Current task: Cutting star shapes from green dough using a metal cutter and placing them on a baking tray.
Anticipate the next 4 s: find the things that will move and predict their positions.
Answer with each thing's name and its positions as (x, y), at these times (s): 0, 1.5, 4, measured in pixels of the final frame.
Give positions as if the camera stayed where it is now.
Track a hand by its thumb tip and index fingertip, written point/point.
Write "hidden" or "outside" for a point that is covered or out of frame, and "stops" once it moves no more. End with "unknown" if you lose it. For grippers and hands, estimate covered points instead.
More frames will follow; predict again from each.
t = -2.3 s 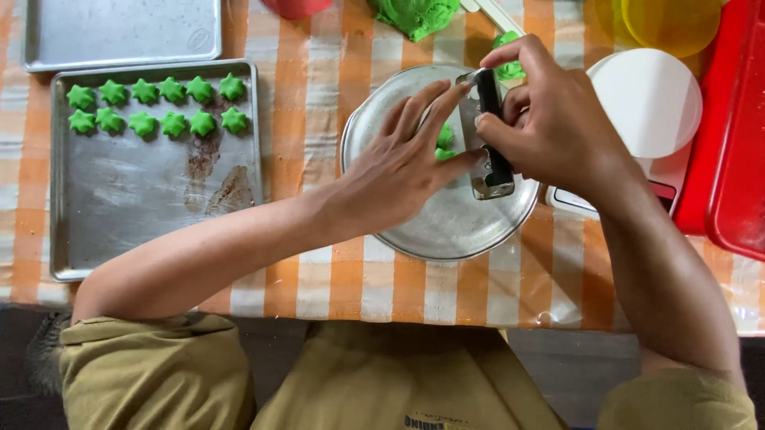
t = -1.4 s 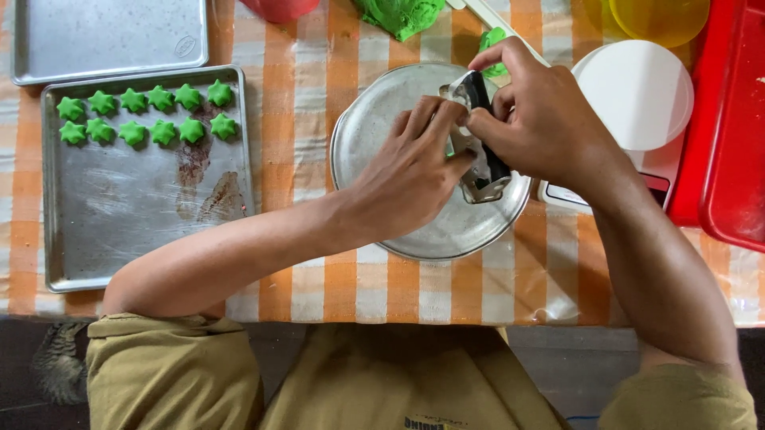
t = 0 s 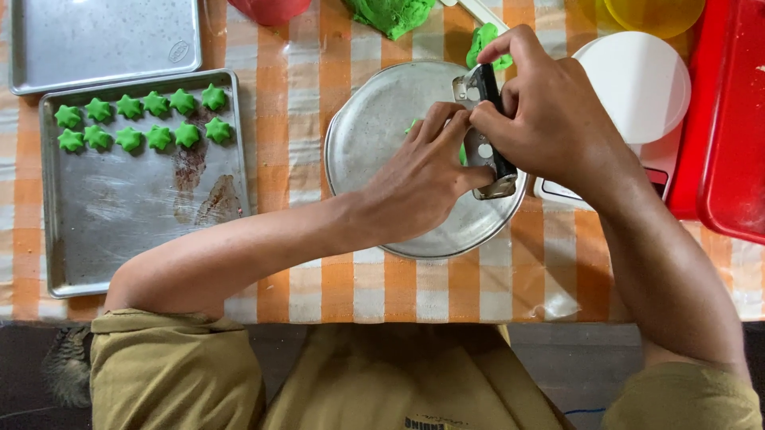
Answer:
metal cutter with black handle: (486, 131) (482, 101) hidden
left hand: (470, 176)/(483, 181) (419, 174)/(414, 150) (409, 168)/(398, 153)
right hand: (482, 108)/(483, 70) (484, 80)/(480, 39) unknown

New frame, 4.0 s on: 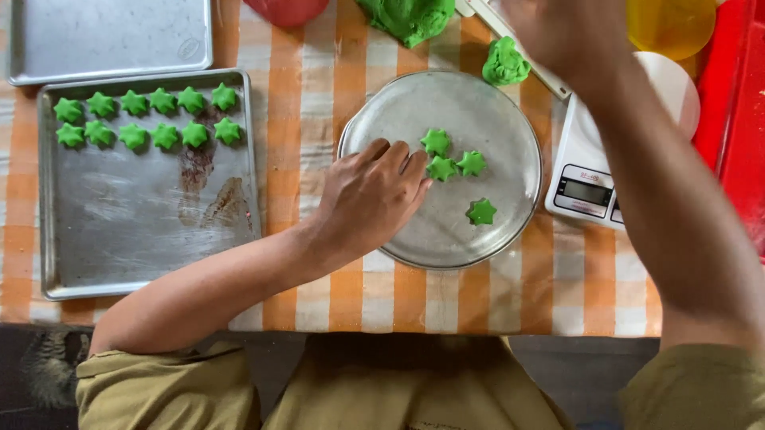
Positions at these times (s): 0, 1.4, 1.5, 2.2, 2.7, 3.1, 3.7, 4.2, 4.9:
green dough star: (441, 168) (438, 169) (438, 170) (440, 171) (440, 169) (440, 168) (445, 168) (448, 166) (441, 152)
left hand: (427, 180)/(416, 164) (433, 185)/(431, 157) (434, 185)/(431, 159) (437, 184)/(436, 162) (439, 181)/(439, 162) (439, 178)/(436, 160) (435, 196)/(430, 150) (431, 177)/(458, 148) (444, 168)/(447, 134)

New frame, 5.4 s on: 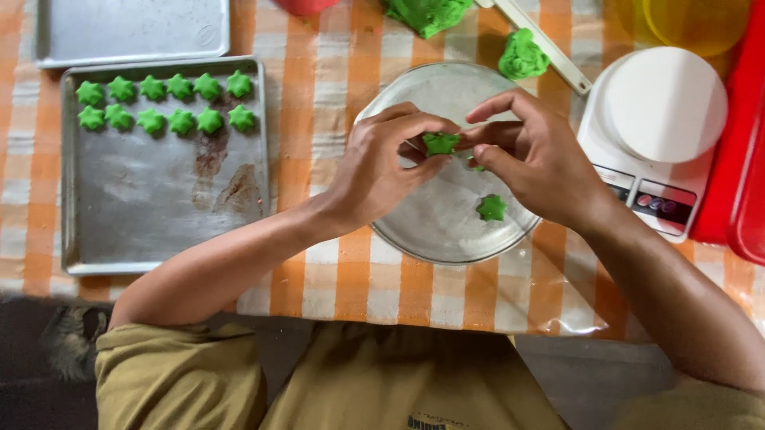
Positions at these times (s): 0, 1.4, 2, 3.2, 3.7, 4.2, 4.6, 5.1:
green dough star: (440, 143) (240, 148) stops
green dough star: (447, 134) (447, 134) (447, 134) (449, 138) (440, 138) (235, 129) (210, 153) (210, 151)
left hand: (447, 157)/(457, 128) (246, 162)/(246, 138) (250, 157)/(238, 129) (424, 154)/(429, 121) (440, 146)/(441, 122) (234, 135)/(232, 124) (203, 145)/(206, 143) (251, 131)/(254, 132)
right hand: (478, 149)/(469, 119) (451, 154)/(453, 156) (532, 127)/(534, 130) (446, 159)/(456, 130) (443, 146)/(458, 125) (424, 157)/(424, 144) (422, 164)/(422, 154) (493, 196)/(492, 159)

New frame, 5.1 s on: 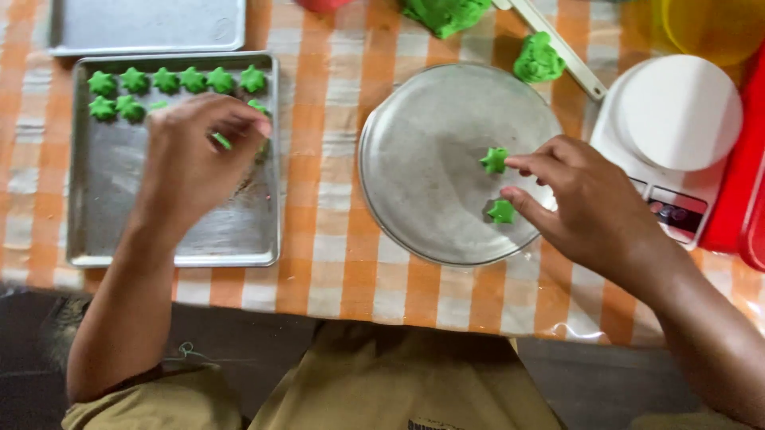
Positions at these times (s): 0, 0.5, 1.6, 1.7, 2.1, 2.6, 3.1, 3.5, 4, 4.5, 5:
green dough star: (494, 160) (498, 163) (393, 123) (310, 105) (191, 140) (195, 148) stops
green dough star: (501, 211) (501, 211) (501, 211) (501, 211) (501, 211) (501, 211) (501, 211) (506, 215) (492, 192) (459, 148) (242, 96)
left hand: (266, 126)/(269, 127) (450, 171)/(452, 151) (389, 132)/(388, 116) (310, 115)/(308, 101) (191, 137)/(184, 133) (191, 142)/(179, 139) (340, 150)/(342, 149) (456, 194)/(454, 186) (470, 199)/(473, 172) (457, 155)/(458, 131) (237, 104)/(235, 94)
right hand: (505, 199)/(505, 162) (496, 182)/(509, 135) (439, 143)/(445, 106) (443, 149)/(447, 125) (451, 165)/(451, 151) (466, 161)/(466, 152) (519, 221)/(517, 179) (510, 236)/(508, 197) (492, 201)/(498, 188) (474, 138)/(460, 141) (475, 144)/(466, 155)

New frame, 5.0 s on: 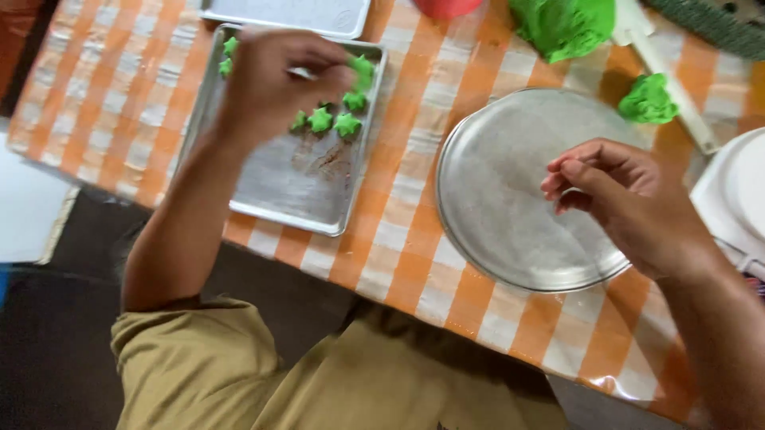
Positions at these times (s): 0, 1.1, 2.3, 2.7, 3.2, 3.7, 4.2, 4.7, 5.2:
green dough star: (360, 74) (271, 110) stops
small green dough lump: (648, 100) (648, 100) (648, 100) (648, 100) (648, 100) (648, 100) (648, 100) outside outside
left hand: (352, 80)/(353, 72) (264, 100)/(254, 95) (460, 243)/(458, 203) (457, 242)/(472, 184) (461, 240)/(462, 193) (460, 240)/(466, 189) (457, 244)/(479, 173) (458, 242)/(472, 184) (459, 243)/(457, 198)
right hand: (565, 165)/(551, 174) (566, 170)/(555, 177) (637, 139)/(648, 101) outside (750, 284)/outside (750, 253)/outside (645, 127)/(654, 70) (748, 122)/outside outside

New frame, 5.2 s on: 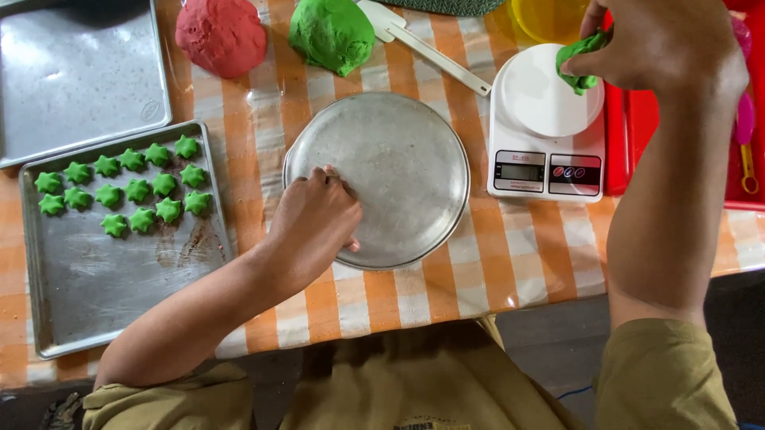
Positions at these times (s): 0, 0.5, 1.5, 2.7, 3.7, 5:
small green dough lump: (581, 63) (572, 72) (554, 78) stops
white plastic spatula: (424, 49) (424, 49) (405, 44) (383, 24) (362, 68) hidden
green dough slice: hidden hidden hidden hidden (334, 86) (369, 61)
left hand: (353, 251)/(329, 214) (352, 247)/(327, 210) (369, 125)/(334, 132) (342, 56)/(323, 48) (297, 90)/(310, 95) (361, 79)/(354, 73)
right hand: (573, 73)/(597, 42) (560, 82)/(585, 51) (447, 71)/(453, 49) (429, 40)/(417, 25) (414, 75)/(403, 73) (364, 80)/(359, 50)

